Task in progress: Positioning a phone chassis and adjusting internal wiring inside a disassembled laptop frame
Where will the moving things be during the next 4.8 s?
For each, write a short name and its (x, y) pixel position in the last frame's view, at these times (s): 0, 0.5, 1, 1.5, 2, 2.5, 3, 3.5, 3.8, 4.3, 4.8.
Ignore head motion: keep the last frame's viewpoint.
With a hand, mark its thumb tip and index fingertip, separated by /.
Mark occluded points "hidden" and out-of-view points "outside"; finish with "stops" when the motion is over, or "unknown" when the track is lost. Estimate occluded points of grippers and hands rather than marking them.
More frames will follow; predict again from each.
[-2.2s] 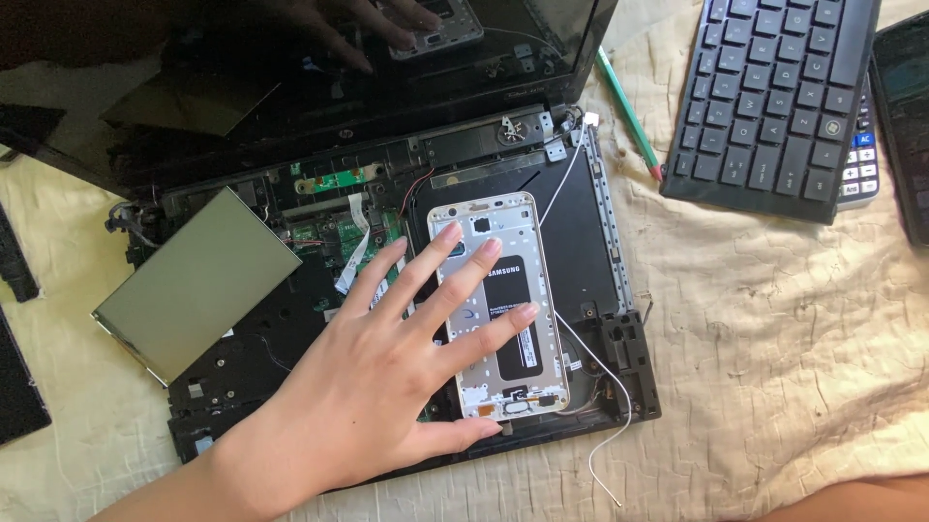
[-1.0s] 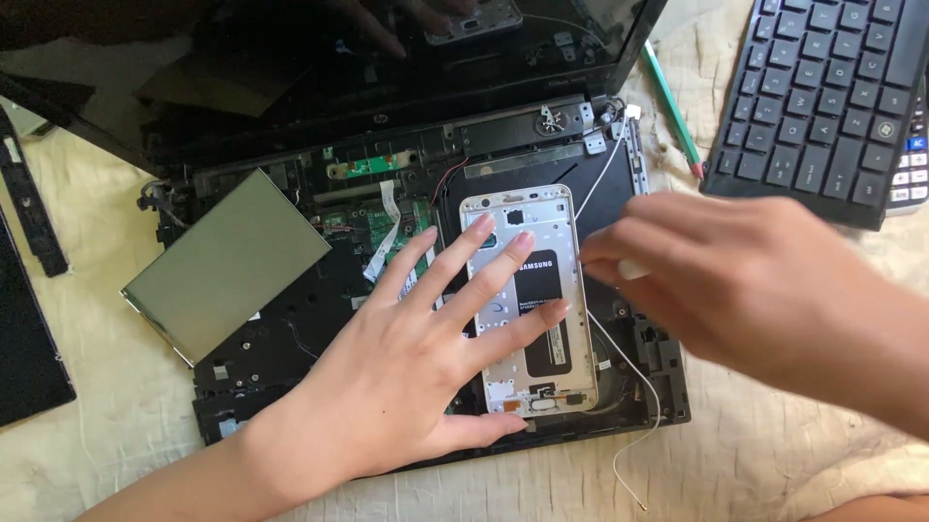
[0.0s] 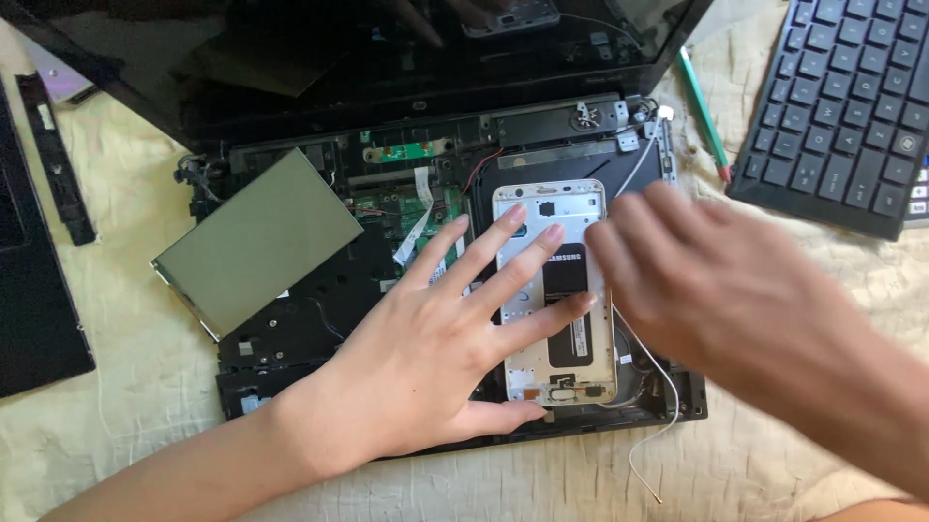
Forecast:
silver Samsung phone chassis: (555, 293) (555, 289) (550, 289) (545, 278) stops
small white screwdriver: (624, 151) (610, 103) (756, 194) (666, 280) (652, 290) (613, 286) (609, 292) (607, 286) (610, 287) (609, 295) (634, 305)
left hand: (544, 416)/(592, 301) (550, 410)/(591, 295) (550, 420)/(584, 288) (552, 408)/(576, 274) (553, 407)/(578, 275) (553, 407)/(578, 273) (555, 408)/(581, 271) (551, 408)/(579, 274) stops
right hand: (636, 262)/(633, 254) (611, 106)/(606, 113) (728, 184)/(722, 181) (650, 300)/(674, 277) (635, 315)/(663, 292) (613, 284)/(609, 254) (615, 304)/(582, 262) (604, 311)/(606, 271) (608, 311)/(615, 280) (599, 313)/(594, 273) (632, 310)/(589, 278)

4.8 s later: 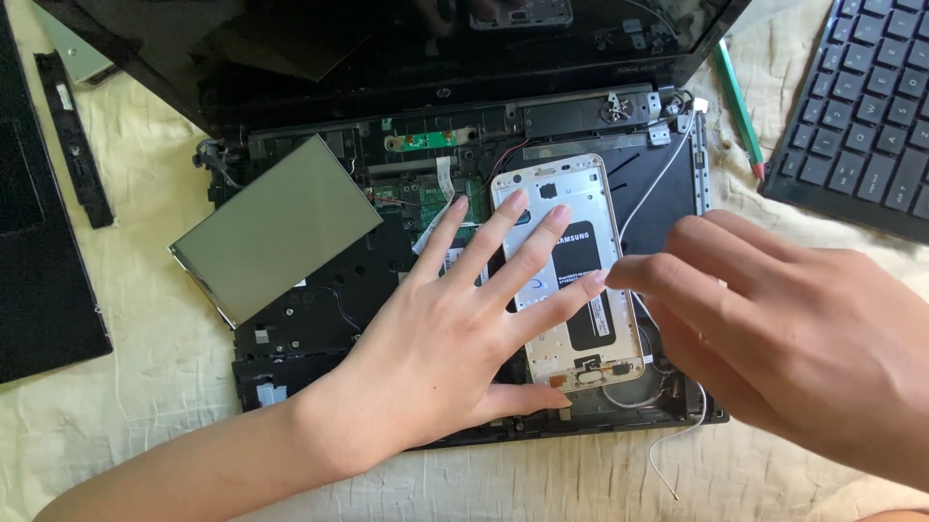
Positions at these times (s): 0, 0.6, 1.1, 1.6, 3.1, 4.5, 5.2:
silver Samsung phone chassis: (566, 273) (567, 274) (569, 272) (570, 273) (572, 273) (566, 240) (569, 242)
small white screwdriver: (665, 304) (704, 319) (636, 293) hidden hidden hidden hidden
left hand: (571, 404)/(602, 273) (571, 406)/(603, 274) (574, 408)/(609, 269) (572, 407)/(609, 278) (574, 410)/(612, 267) (592, 374)/(565, 200) (589, 373)/(563, 203)
right hand: (661, 309)/(617, 274) (656, 311)/(664, 309) (634, 295)/(634, 278) (655, 301)/(640, 287) unknown

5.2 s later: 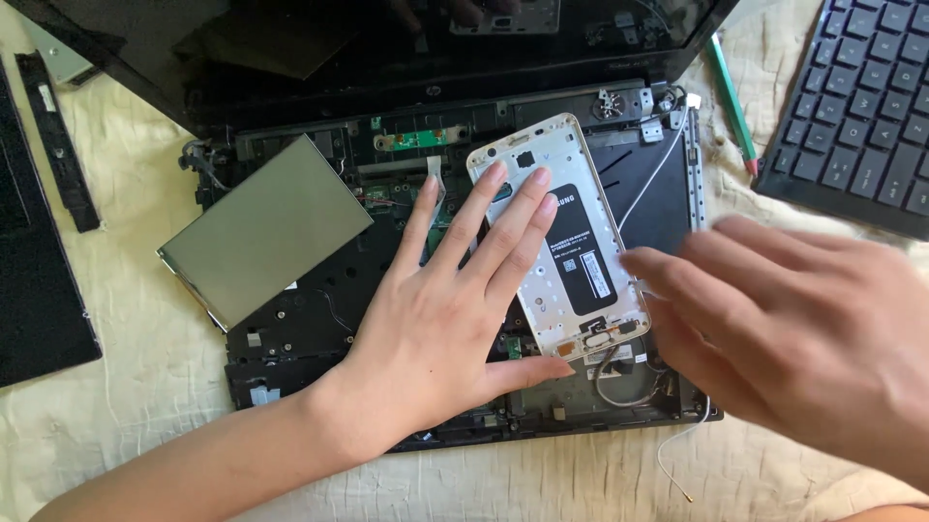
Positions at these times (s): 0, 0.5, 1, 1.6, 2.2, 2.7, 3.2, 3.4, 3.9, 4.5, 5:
small white screwdriver: hidden (650, 283) (658, 283) hidden hidden (768, 297) (774, 100) (752, 83) (770, 80) (720, 89) (741, 99)
right hand: (655, 309)/(629, 259) (661, 296)/(626, 254) (643, 315)/(652, 270) (656, 301)/(651, 278) (654, 305)/(636, 282) (707, 311)/(690, 262) (731, 110)/(725, 71) (713, 95)/(706, 55) (730, 93)/(720, 55) (677, 100)/(671, 75) (698, 113)/(691, 88)

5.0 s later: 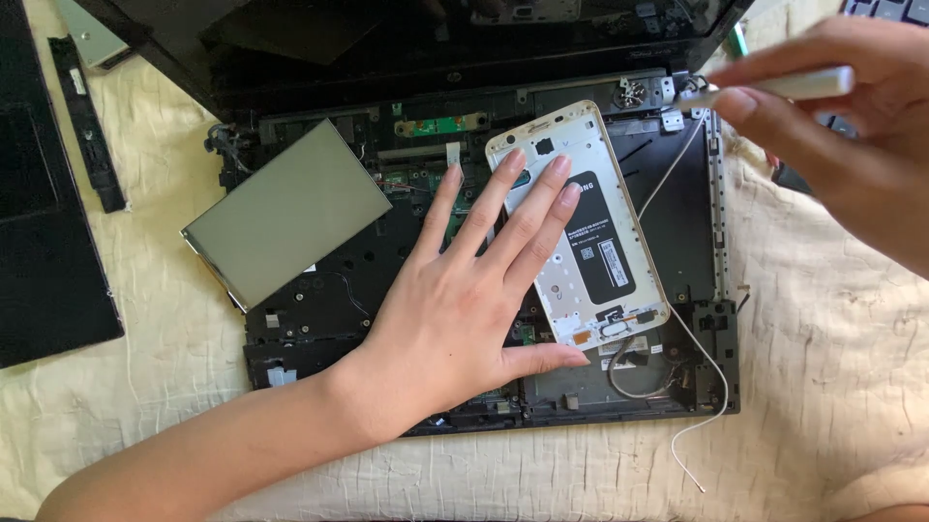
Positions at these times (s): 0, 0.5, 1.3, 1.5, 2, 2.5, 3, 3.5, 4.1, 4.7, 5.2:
small white screwdriver: (762, 91) (627, 336) (733, 325) (726, 319) (683, 320) (683, 322) hidden hidden hidden hidden hidden
left hand: (592, 361)/(575, 189) (593, 361)/(569, 184) (595, 362)/(577, 188) (597, 361)/(574, 187) (596, 360)/(575, 185) (597, 361)/(575, 187) (599, 361)/(572, 186) (597, 361)/(574, 187) (595, 364)/(571, 183) (589, 350)/(514, 128) (588, 350)/(506, 124)
right hand: (719, 105)/(712, 81) (619, 354)/(640, 339) (685, 335)/(711, 316) (680, 345)/(707, 304) (688, 367)/(686, 316) (678, 353)/(690, 321) (690, 340)/(652, 295) (680, 342)/(651, 300) (679, 350)/(677, 316) (686, 343)/(641, 306) (689, 343)/(655, 300)

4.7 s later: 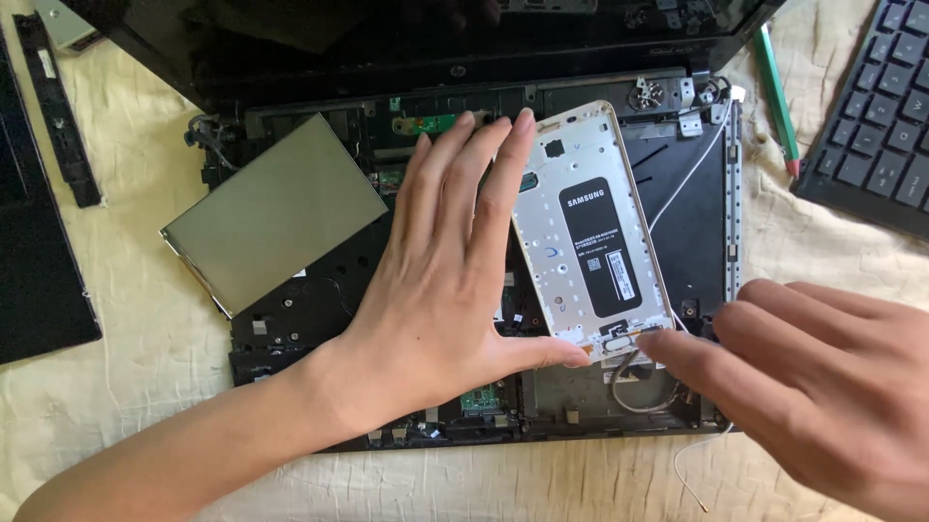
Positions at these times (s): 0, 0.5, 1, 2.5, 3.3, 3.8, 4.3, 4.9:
small white screwdriver: hidden hidden hidden (799, 365) (810, 374) (728, 363) (715, 368) (776, 265)
left hand: (594, 364)/(524, 132) (593, 365)/(515, 127) (595, 363)/(515, 124) (585, 357)/(601, 196) (584, 355)/(600, 194) (594, 362)/(536, 135) (596, 362)/(531, 135) (596, 361)/(528, 137)
right hand: (700, 367)/(654, 326) (701, 364)/(667, 318) (715, 470)/(672, 339) (715, 373)/(677, 328) (711, 370)/(783, 381) (682, 358)/(682, 335) (679, 350)/(671, 325) (700, 343)/(665, 316)

